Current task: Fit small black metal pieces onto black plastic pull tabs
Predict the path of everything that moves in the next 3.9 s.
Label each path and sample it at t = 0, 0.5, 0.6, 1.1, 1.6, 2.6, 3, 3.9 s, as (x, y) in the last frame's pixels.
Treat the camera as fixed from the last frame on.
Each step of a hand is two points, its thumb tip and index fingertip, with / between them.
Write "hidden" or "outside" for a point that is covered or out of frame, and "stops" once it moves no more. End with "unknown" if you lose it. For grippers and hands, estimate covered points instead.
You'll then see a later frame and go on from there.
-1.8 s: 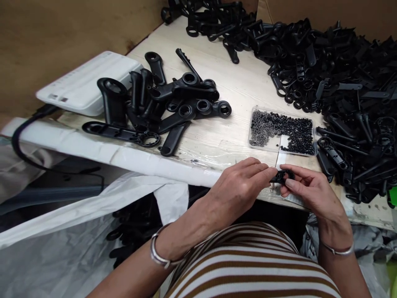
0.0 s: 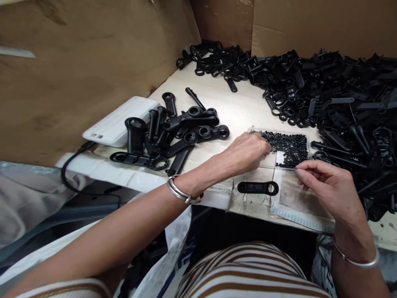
small black metal piece: (296, 168) (283, 161) (290, 161) (309, 172) (308, 174) (285, 179) stops
left hand: (257, 151)/(259, 160) (267, 149)/(268, 150) (265, 150)/(265, 152) (277, 149)/(276, 159) (279, 154)/(275, 161) (297, 181)/(287, 180) (289, 181)/(288, 181) (287, 180)/(289, 179)
right hand: (297, 171)/(295, 173) (285, 159)/(285, 158) (292, 158)/(292, 157) (310, 171)/(310, 170) (309, 175)/(307, 173) (286, 182)/(287, 180) (288, 185)/(283, 180) (288, 185)/(283, 181)

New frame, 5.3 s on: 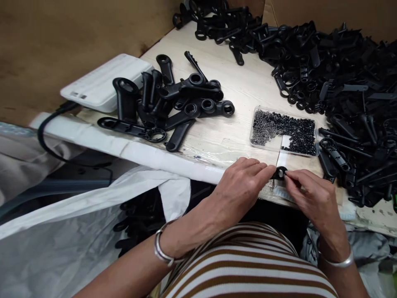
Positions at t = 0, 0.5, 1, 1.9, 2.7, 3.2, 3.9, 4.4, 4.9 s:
black plastic pull tab: (276, 173) (279, 171) (280, 170) (282, 169) (282, 168) (286, 166) (383, 144) hidden hidden
black plastic pull tab: (220, 108) (220, 108) (220, 108) (220, 108) (220, 108) (220, 108) (220, 108) (221, 108) (229, 141)
left hand: (265, 175)/(270, 176) (265, 175)/(273, 179) (264, 181)/(273, 181) (265, 181)/(272, 181) (271, 173)/(277, 170) (273, 178)/(283, 175) (227, 141)/(234, 142) (220, 106)/(223, 112) (227, 139)/(232, 141)
right hand: (288, 179)/(282, 178) (282, 181)/(280, 188) (286, 181)/(288, 182) (282, 175)/(285, 188) (289, 174)/(293, 161) (283, 168)/(290, 158) (376, 151)/(379, 127) unknown

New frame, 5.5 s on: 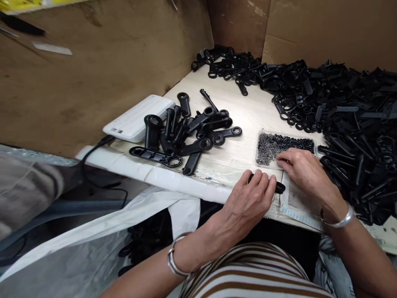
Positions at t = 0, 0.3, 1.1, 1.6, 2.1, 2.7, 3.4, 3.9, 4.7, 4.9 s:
small black metal piece: hidden hidden hidden hidden hidden hidden (297, 162) (286, 178) (280, 179) (282, 178)
left hand: (263, 188)/(272, 178) (272, 194)/(277, 186) (275, 179)/(284, 183) (277, 173)/(282, 174) (271, 168)/(272, 167) (272, 175)/(270, 173) (278, 177)/(275, 172) (283, 180)/(278, 176) (287, 181)/(275, 178) (284, 182)/(277, 179)
right hand: (281, 161)/(279, 165) (277, 158)/(276, 164) (304, 165)/(300, 168) (279, 173)/(283, 187) (286, 157)/(281, 158) (299, 157)/(295, 161) (299, 165)/(298, 163) (289, 186)/(291, 179) (280, 183)/(283, 180) (282, 183)/(283, 181)

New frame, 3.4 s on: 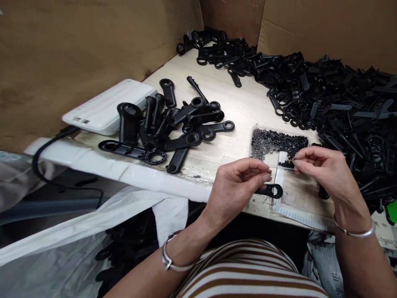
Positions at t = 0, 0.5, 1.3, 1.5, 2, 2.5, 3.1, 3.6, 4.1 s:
small black metal piece: (292, 161) (281, 177) (276, 179) (277, 178) (278, 179) (286, 183) (281, 194) (278, 194) hidden
left hand: (274, 176)/(271, 171) (279, 180)/(273, 175) (283, 181)/(270, 178) (280, 182)/(272, 179) (274, 180)/(280, 182) (267, 188)/(273, 186) (259, 193)/(260, 200) (260, 193)/(260, 199) (250, 192)/(259, 201)
right hand: (295, 163)/(294, 161) (285, 185)/(286, 179) (275, 182)/(278, 180) (277, 182)/(278, 180) (282, 186)/(271, 182) (290, 187)/(284, 188) (285, 199)/(280, 201) (283, 198)/(277, 200) (280, 200)/(277, 202)

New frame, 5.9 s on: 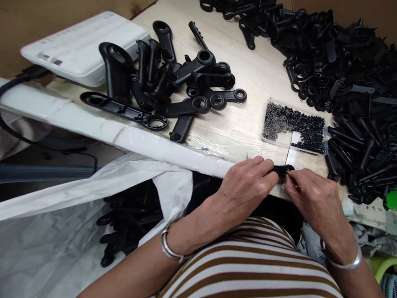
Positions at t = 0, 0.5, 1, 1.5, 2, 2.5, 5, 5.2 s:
black plastic pull tab: (279, 171) (278, 170) (279, 170) (280, 169) (281, 171) (286, 167) hidden hidden
black plastic pull tab: (230, 96) (230, 96) (230, 96) (230, 96) (230, 96) (230, 96) (229, 88) (232, 81)
left hand: (267, 174)/(265, 186) (268, 174)/(266, 187) (269, 174)/(267, 185) (274, 179)/(271, 183) (269, 177)/(270, 182) (271, 171)/(288, 173) (226, 89)/(231, 103) (226, 80)/(243, 88)
right hand: (291, 177)/(289, 185) (290, 180)/(287, 189) (291, 176)/(290, 189) (288, 178)/(286, 191) (304, 179)/(296, 171) (303, 175)/(296, 162) unknown

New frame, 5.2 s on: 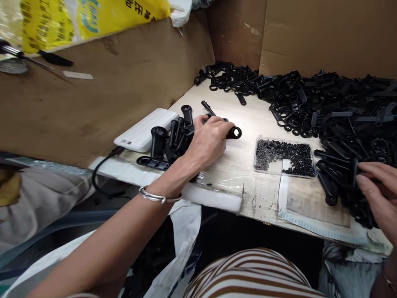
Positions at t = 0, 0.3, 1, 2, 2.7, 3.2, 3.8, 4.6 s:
black plastic pull tab: (226, 132) (261, 171) (267, 191) (271, 192) stops
left hand: (222, 133)/(235, 134) (247, 167)/(266, 170) (262, 183)/(272, 189) (270, 183)/(281, 186) (261, 182)/(278, 185) (267, 183)/(283, 186) (269, 175)/(276, 177) (269, 176)/(274, 176)
right hand: (352, 177)/(349, 165) (299, 170)/(292, 168) (281, 160)/(281, 165) (305, 171)/(300, 171) (310, 171)/(305, 173) (306, 175)/(302, 173) (300, 163)/(297, 163) (294, 164)/(295, 170)

